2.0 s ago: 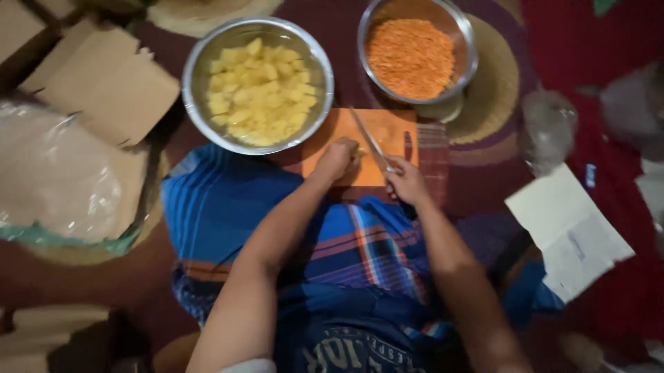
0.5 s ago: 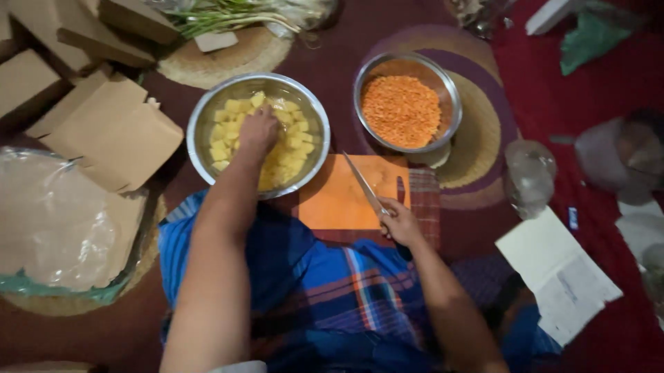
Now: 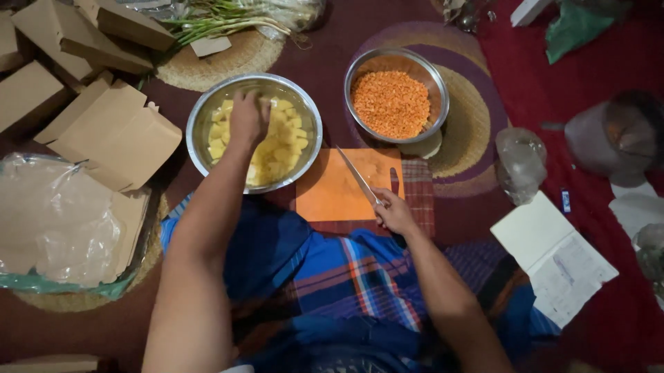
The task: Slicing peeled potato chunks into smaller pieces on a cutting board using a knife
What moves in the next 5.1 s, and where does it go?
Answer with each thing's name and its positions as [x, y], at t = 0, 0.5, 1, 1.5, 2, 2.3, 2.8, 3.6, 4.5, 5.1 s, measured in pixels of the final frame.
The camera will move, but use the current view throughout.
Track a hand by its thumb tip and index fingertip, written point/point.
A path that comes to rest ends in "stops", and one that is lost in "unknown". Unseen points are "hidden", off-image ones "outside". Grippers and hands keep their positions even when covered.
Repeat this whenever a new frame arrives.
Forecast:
left hand: [271, 105]/[263, 92] [360, 188]/[351, 178] [352, 197]/[351, 181] [353, 195]/[352, 182] stops

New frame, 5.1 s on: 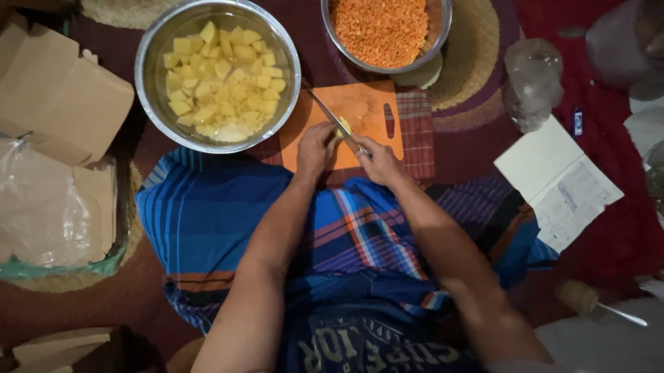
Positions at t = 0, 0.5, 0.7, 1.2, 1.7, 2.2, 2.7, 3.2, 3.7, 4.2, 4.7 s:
left hand: [342, 138]/[338, 128] [341, 137]/[338, 132] [340, 138]/[337, 132] [342, 138]/[338, 131] [342, 137]/[336, 130] [340, 134]/[333, 116] [341, 139]/[338, 130] [344, 144]/[342, 131] [340, 142]/[342, 136] [336, 140]/[339, 130] [245, 77]/[247, 80]

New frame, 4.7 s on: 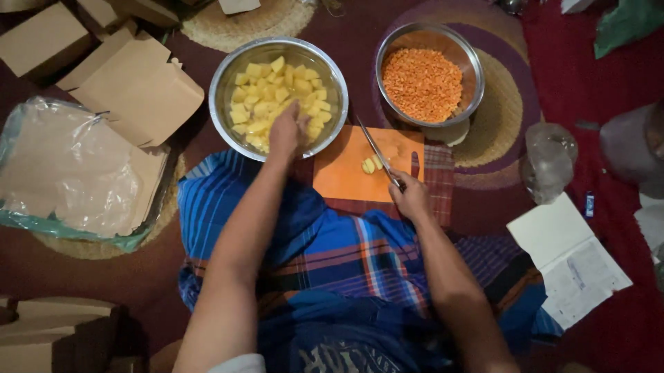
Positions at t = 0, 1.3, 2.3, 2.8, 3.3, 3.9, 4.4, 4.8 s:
peeled potato chunk: [371, 164] [369, 162] hidden hidden [364, 170] [318, 123] hidden hidden
left hand: [302, 102]/[301, 105] [366, 174]/[369, 169] [368, 174]/[365, 166] [365, 173]/[366, 166] [366, 175]/[366, 166] [326, 132]/[320, 120] [310, 108]/[316, 102] [318, 104]/[320, 108]

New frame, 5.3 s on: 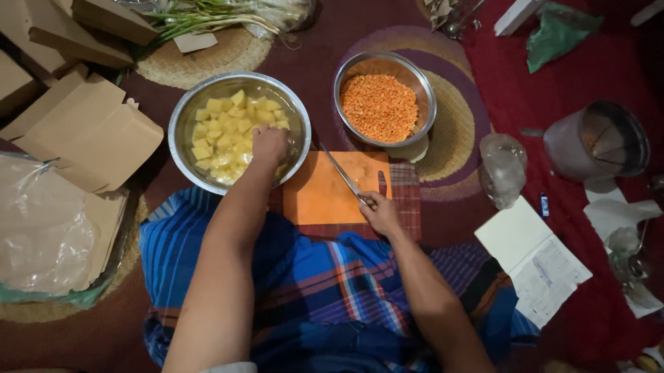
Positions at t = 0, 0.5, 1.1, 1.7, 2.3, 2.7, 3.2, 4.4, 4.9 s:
peeled potato chunk: hidden hidden [343, 176] [348, 186] [343, 190] [340, 191] stops
left hand: [286, 139]/[287, 140] [281, 132]/[277, 120] [347, 178]/[342, 171] [348, 200]/[344, 189] [342, 197]/[340, 191] stops

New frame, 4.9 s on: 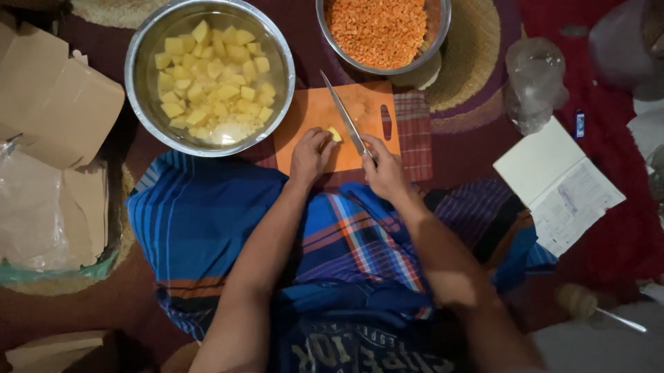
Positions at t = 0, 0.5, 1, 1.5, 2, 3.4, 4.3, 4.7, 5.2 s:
kitchen knife: [349, 122] [345, 134] [342, 133] [339, 132] [336, 129] [334, 136] [360, 123] [353, 133] [348, 139]
right hand: [365, 157]/[359, 139] [358, 161]/[352, 143] [359, 163]/[352, 145] [356, 161]/[350, 150] [350, 156]/[345, 146] [349, 160]/[343, 150] [366, 155]/[361, 145] [360, 159]/[359, 146] [358, 166]/[350, 152]

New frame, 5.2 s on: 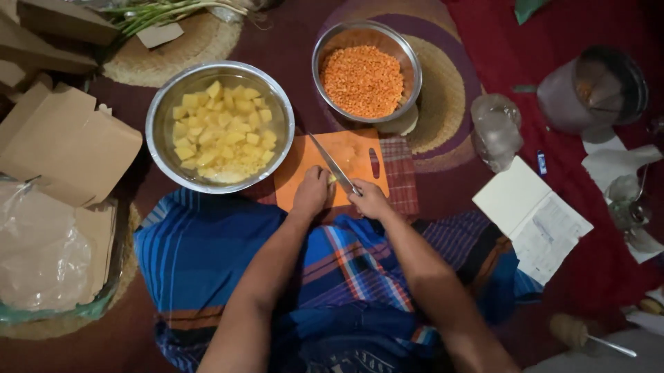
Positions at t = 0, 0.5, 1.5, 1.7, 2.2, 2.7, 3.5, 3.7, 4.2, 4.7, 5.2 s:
kitchen knife: [339, 174] [341, 169] [335, 168] [337, 169] [338, 170] [336, 170] [344, 162] [345, 162] [340, 161] stops
left hand: [335, 185]/[328, 173] [335, 191]/[327, 186] [256, 127]/[259, 122] [261, 134]/[262, 133] [254, 145]/[252, 137] [253, 125]/[250, 113] [340, 179]/[338, 171] [337, 181]/[339, 175] [334, 178]/[335, 169] [333, 176]/[336, 168] [337, 174]/[339, 169]
right hand: [349, 197]/[342, 186] [352, 193]/[348, 182] [348, 195]/[342, 184] [349, 193]/[344, 183] [350, 194]/[343, 183] [349, 193]/[345, 182] [353, 186]/[351, 174] [353, 186]/[350, 173] [350, 187]/[349, 174] [346, 187]/[348, 181] [347, 184]/[351, 188]

